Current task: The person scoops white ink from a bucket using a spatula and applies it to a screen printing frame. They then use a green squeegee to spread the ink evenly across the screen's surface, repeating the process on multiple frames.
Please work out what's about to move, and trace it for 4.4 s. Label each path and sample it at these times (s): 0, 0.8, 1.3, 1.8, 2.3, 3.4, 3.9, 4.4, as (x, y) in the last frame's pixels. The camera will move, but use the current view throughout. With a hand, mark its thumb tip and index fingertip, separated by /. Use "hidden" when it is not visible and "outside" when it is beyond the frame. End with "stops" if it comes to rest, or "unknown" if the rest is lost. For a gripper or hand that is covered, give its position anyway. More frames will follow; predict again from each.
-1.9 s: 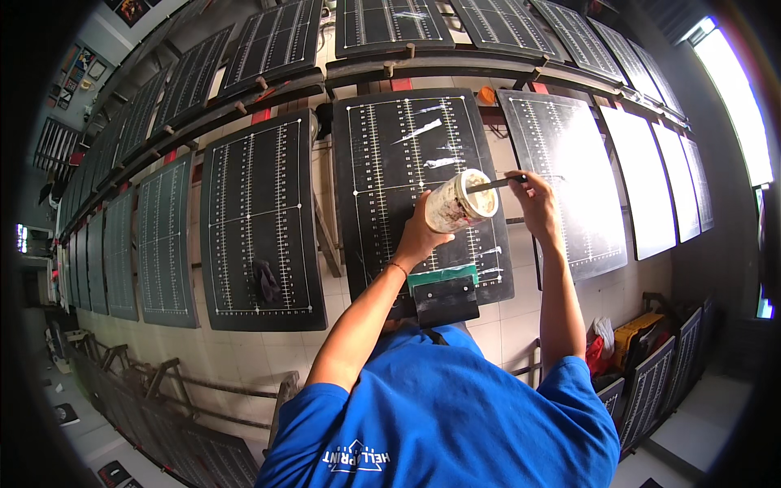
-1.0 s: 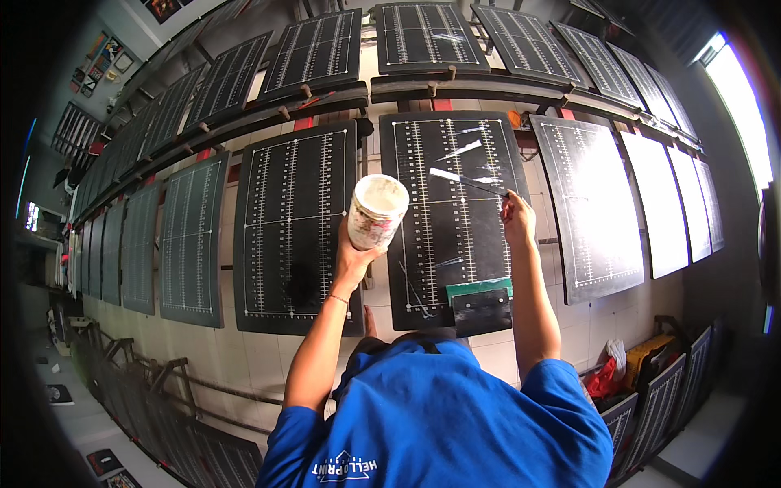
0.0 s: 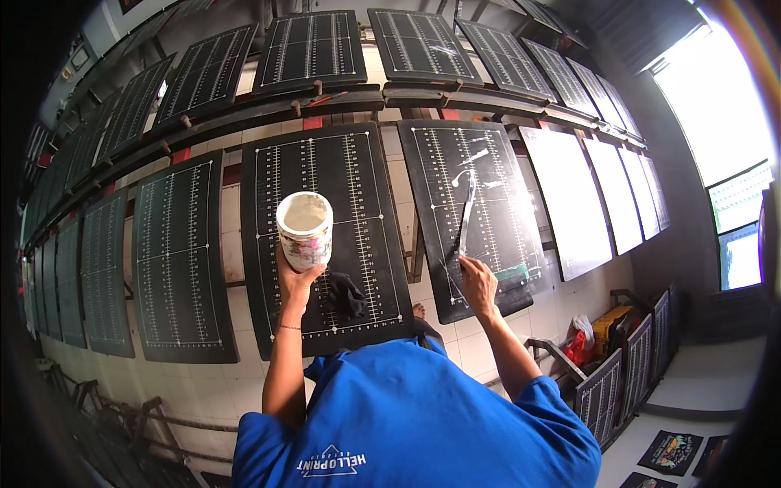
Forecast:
white ink bucket: (304, 231) (324, 232) (340, 241) (348, 255) (380, 220) (371, 230) (269, 261) (163, 276)
long metal spatula: (466, 220) (449, 222) (459, 238) (400, 257) (448, 217) (516, 204) (270, 244) (145, 261)
left hand: (324, 267)/(291, 236) (338, 269)/(307, 232) (346, 275)/(312, 234) (347, 284)/(311, 241) (383, 258)/(352, 213) (375, 268)/(348, 223) (289, 293)/(245, 266) (186, 287)/(159, 297)
right hand: (466, 268)/(462, 258) (466, 248)/(463, 260) (511, 256)/(506, 256) (440, 236)/(437, 239) (496, 227)/(493, 232) (558, 225)/(552, 230) (390, 231)/(383, 217) (431, 278)/(426, 276)

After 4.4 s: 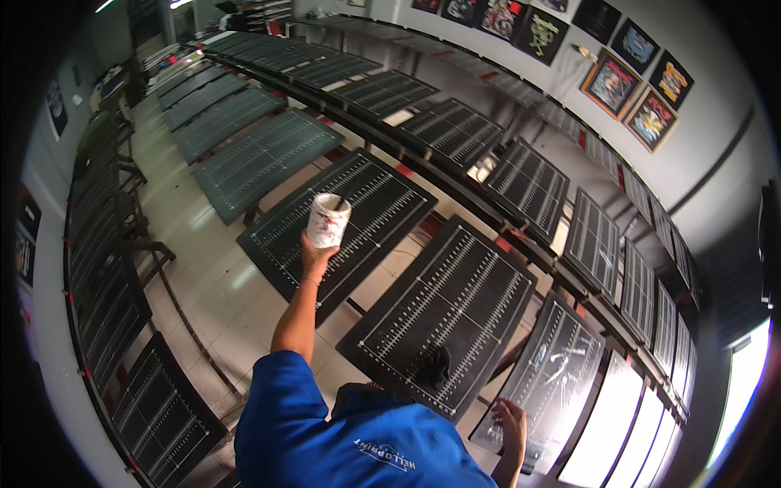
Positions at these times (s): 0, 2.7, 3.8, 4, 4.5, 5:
white ink bucket: (328, 221) (305, 227) stops
long metal spatula: (340, 201) (317, 197) stops
left hand: (338, 248)/(310, 227) (427, 452)/(462, 448) (472, 376)/(474, 377) (483, 394)/(484, 394) (306, 428)/(308, 435) (303, 438)/(304, 441)

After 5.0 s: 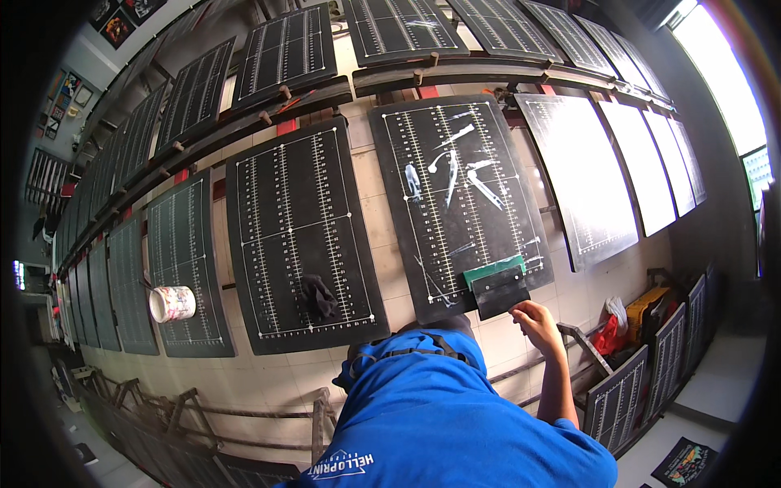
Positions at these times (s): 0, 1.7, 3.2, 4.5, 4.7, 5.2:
green squeegee with black handle: (498, 287) (498, 287) (474, 149) (466, 264) (444, 209) (426, 178)
left hand: (330, 424)/(336, 423) (316, 263)/(320, 262) (321, 297)/(297, 288) (323, 313)/(310, 293) (318, 318)/(307, 298) (316, 312)/(307, 296)
right hand: (514, 312)/(512, 314) (393, 229)/(393, 223) (482, 167)/(490, 156) (483, 277)/(472, 263) (463, 215)/(451, 204) (446, 185)/(433, 175)

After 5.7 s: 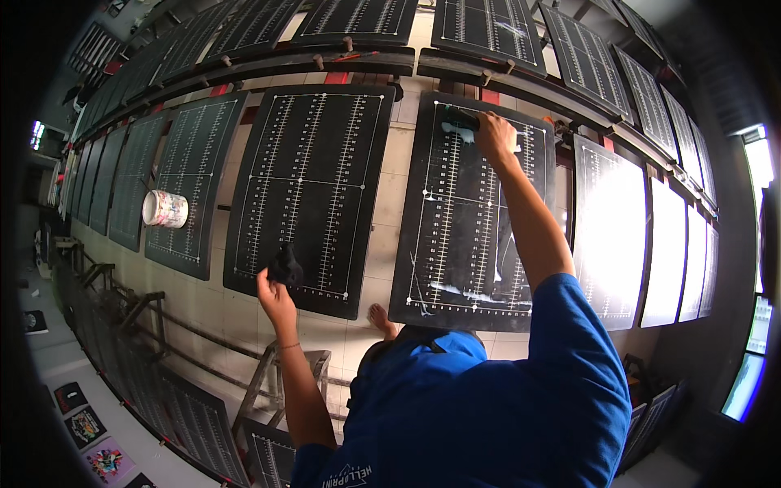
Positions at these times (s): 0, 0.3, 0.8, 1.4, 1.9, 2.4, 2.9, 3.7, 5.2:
green squeegee with black handle: (464, 118) (444, 213) (468, 318) (507, 143) (502, 151) (521, 220) (487, 278) (447, 313) (466, 229)
dark cloth rag: (284, 266) (293, 287) (322, 291) (336, 296) (346, 279) (340, 291) (341, 289) (312, 284) (311, 286)
left hand: (279, 277)/(271, 264) (289, 296)/(283, 287) (314, 297)/(311, 286) (325, 303)/(323, 288) (329, 290)/(334, 268) (323, 300)/(326, 281) (326, 291)/(329, 276) (308, 291)/(304, 279) (328, 347)/(329, 340)
right hand: (483, 126)/(481, 120) (462, 227)/(453, 211) (485, 329)/(478, 313) (521, 158)/(514, 151) (521, 167)/(517, 162) (536, 233)/(532, 221) (496, 296)/(497, 278) (464, 321)/(458, 305) (492, 240)/(484, 226)

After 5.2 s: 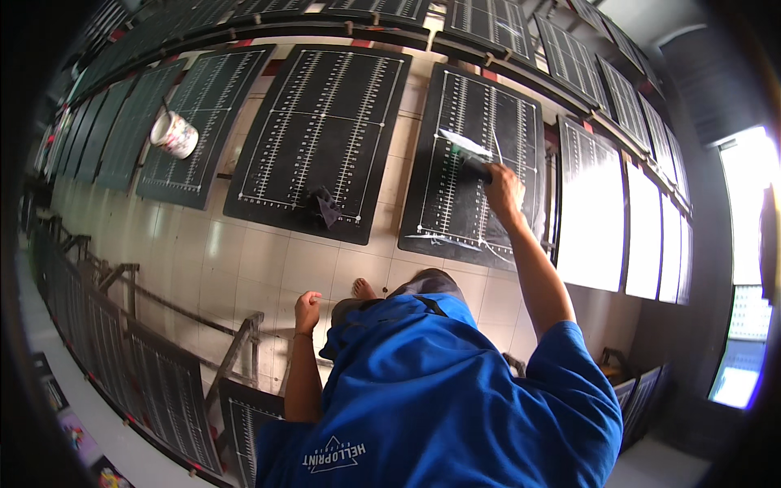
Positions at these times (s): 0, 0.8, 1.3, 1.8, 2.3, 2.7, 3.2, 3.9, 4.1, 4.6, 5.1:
green squeegee with black handle: (472, 162) (463, 233) (419, 226) (510, 239) (498, 216) (520, 225) (496, 272) (511, 117) (508, 130) (483, 178) (480, 201)
left hand: (317, 303)/(319, 297) (406, 370)/(398, 362) (424, 358)/(421, 352) (434, 365)/(431, 361) (414, 361)/(413, 358) (365, 335)/(365, 334) (325, 291)/(327, 293) (343, 322)/(343, 323) (344, 325)/(346, 326) (357, 314)/(358, 315) (347, 329)/(349, 328)
right hand: (492, 179)/(485, 166) (484, 236)/(467, 228) (443, 219)/(423, 220) (531, 232)/(517, 234) (519, 223)/(505, 214) (536, 246)/(530, 226) (499, 291)/(502, 271) (525, 123)/(516, 116) (522, 142)/(512, 130) (495, 194)/(486, 176) (491, 219)/(483, 200)

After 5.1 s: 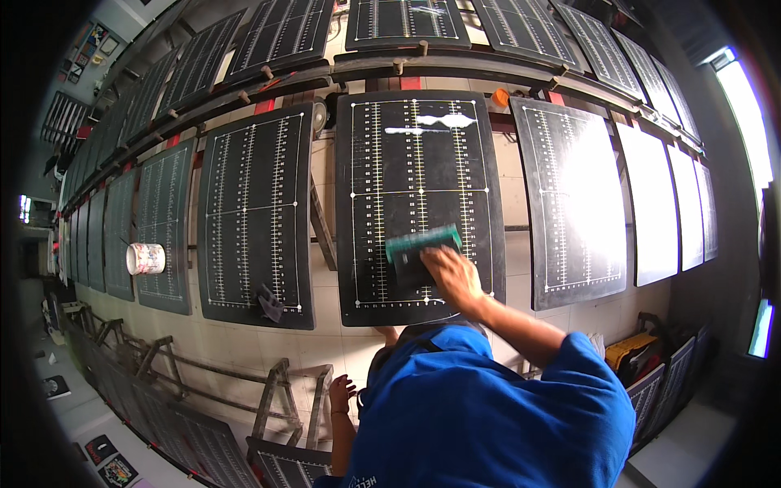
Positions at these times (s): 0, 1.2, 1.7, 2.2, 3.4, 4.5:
green squeegee with black handle: (421, 254) (379, 170) (444, 214) (425, 170) (283, 216) (408, 266)
left hand: (344, 377)/(346, 374) (275, 351)/(279, 350) (281, 354)/(284, 352) (282, 357)/(287, 356) (281, 349)/(286, 348) (301, 341)/(305, 340)
right hand: (438, 271)/(425, 253) (400, 178)/(399, 175) (459, 220)/(464, 216) (438, 182)/(435, 184) (274, 230)/(280, 226) (431, 268)/(428, 257)

